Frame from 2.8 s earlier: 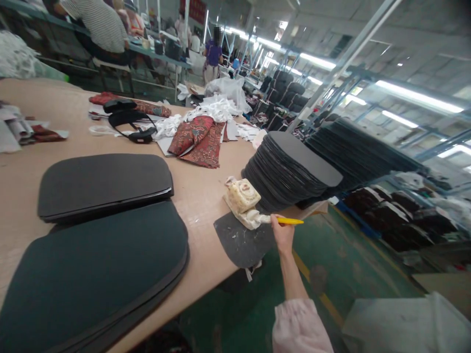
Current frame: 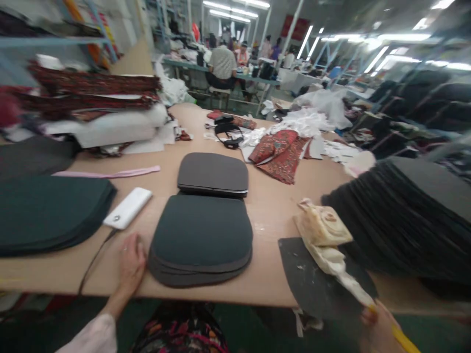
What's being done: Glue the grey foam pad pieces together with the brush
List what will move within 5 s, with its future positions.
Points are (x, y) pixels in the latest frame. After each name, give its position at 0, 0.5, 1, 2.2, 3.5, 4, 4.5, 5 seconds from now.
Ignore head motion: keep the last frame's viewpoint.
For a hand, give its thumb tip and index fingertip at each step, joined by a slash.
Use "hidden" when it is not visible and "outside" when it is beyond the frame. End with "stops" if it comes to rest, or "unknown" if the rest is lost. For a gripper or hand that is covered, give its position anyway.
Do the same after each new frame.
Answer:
yellow-handled glue brush: hidden (285, 206) (186, 163) (195, 144) (254, 148) (238, 146) (253, 151) (254, 160)
left hand: (144, 246)/(142, 234) (161, 224)/(167, 211) (202, 195)/(206, 188) (199, 197)/(205, 187) (199, 193)/(209, 187) stops

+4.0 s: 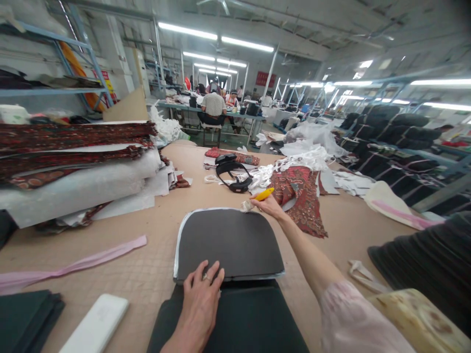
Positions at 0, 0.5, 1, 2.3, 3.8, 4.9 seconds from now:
yellow-handled glue brush: (258, 199) (280, 205) (284, 217) (200, 275) (244, 199) (256, 202)
left hand: (210, 288)/(223, 273) (212, 284)/(224, 272) (213, 285)/(224, 271) (171, 266)/(185, 242) (200, 279)/(219, 260) (192, 288)/(218, 263)
right hand: (252, 200)/(251, 200) (269, 203)/(267, 204) (279, 216)/(276, 216) (190, 276)/(191, 276) (236, 198)/(235, 198) (249, 199)/(249, 200)

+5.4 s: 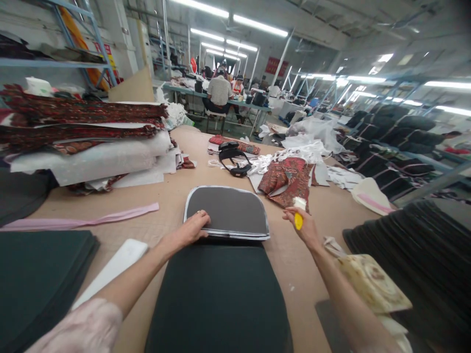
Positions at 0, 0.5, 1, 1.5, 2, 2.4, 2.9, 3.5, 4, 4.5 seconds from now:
yellow-handled glue brush: (299, 214) (296, 229) (279, 201) (283, 186) (343, 204) (358, 221) (279, 217) (263, 222) (264, 217) (276, 215)
grey foam pad: (227, 211) (228, 213) (231, 202) (233, 188) (250, 189) (249, 197) (232, 206) (226, 204) (228, 200) (233, 200)
left hand: (205, 233)/(210, 229) (201, 232)/(214, 231) (197, 220)/(203, 220) (190, 193)/(183, 175) (159, 207)/(142, 191) (192, 218)/(178, 202) (229, 215)/(226, 214) (235, 226)/(231, 216) (241, 219)/(230, 211) (242, 214)/(229, 206)
right hand: (287, 212)/(286, 210) (284, 229)/(282, 227) (270, 210)/(267, 198) (274, 189)/(271, 186) (321, 199)/(321, 196) (331, 216)/(329, 212) (273, 221)/(267, 220) (250, 228)/(252, 225) (253, 224)/(254, 221) (264, 223)/(263, 216)

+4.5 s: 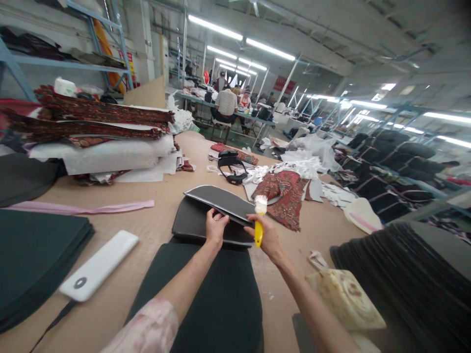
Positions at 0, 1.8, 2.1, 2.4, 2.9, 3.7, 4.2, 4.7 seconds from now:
yellow-handled glue brush: (260, 221) (361, 225) (336, 275) (297, 312) (294, 312) (279, 308) (274, 308) (273, 307)
grey foam pad: (222, 203) (303, 174) (259, 212) (216, 283) (210, 309) (203, 308) (203, 309) (203, 304)
grey foam pad: (221, 210) (199, 192) stops
left hand: (229, 217)/(219, 208) (189, 205)/(178, 197) (155, 231)/(157, 221) (142, 294)/(152, 260) (156, 318)/(150, 265) (153, 315)/(140, 265) (155, 316)/(146, 265) (157, 311)/(146, 262)
right hand: (248, 227)/(248, 220) (334, 212)/(342, 211) (309, 261)/(313, 251) (278, 309)/(279, 297) (271, 314)/(277, 290) (260, 311)/(265, 290) (261, 315)/(261, 292) (263, 315)/(260, 291)

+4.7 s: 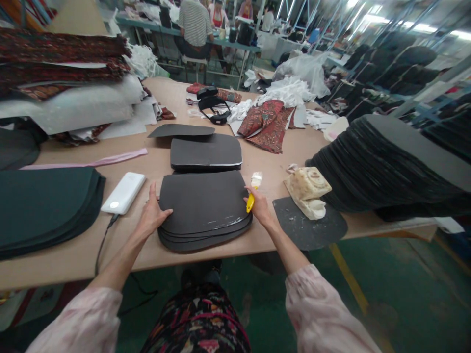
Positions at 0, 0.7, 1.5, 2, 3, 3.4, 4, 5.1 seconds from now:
yellow-handled glue brush: (253, 193) (252, 198) (246, 204) (250, 216) (234, 197) (191, 186) (251, 210) (254, 211)
grey foam pad: (204, 200) (206, 203) (205, 204) (205, 219) (201, 216) (191, 209) (196, 218) (197, 213)
left hand: (173, 209)/(153, 184) (173, 212)/(152, 186) (171, 214)/(152, 187) (166, 222)/(174, 210) (162, 210)/(157, 199) (165, 212)/(170, 199) (204, 196)/(209, 187) (228, 179)/(227, 182)
right hand: (246, 198)/(244, 188) (241, 204)/(242, 196) (236, 210)/(238, 202) (241, 218)/(240, 212) (221, 202)/(224, 196) (185, 193)/(182, 188) (241, 211)/(242, 206) (245, 212)/(244, 205)

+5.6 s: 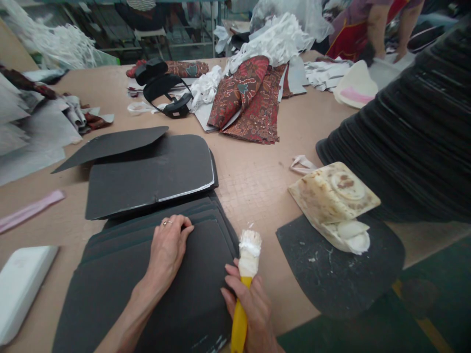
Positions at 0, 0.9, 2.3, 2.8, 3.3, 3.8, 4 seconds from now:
yellow-handled glue brush: (245, 287) (248, 294) (103, 265) (95, 268) (99, 266) stops
grey foam pad: (147, 299) (162, 313) stops
left hand: (191, 226)/(190, 231) (180, 236)/(186, 214) (98, 349)/(114, 318) (93, 349)/(111, 318) (102, 346)/(116, 318) outside/(82, 316) outside/(71, 318)
right hand: (229, 291)/(224, 281) (226, 291)/(225, 281) (97, 280)/(102, 270) (91, 282)/(94, 273) (95, 280)/(98, 270) (100, 279)/(100, 270) (99, 280)/(99, 271)

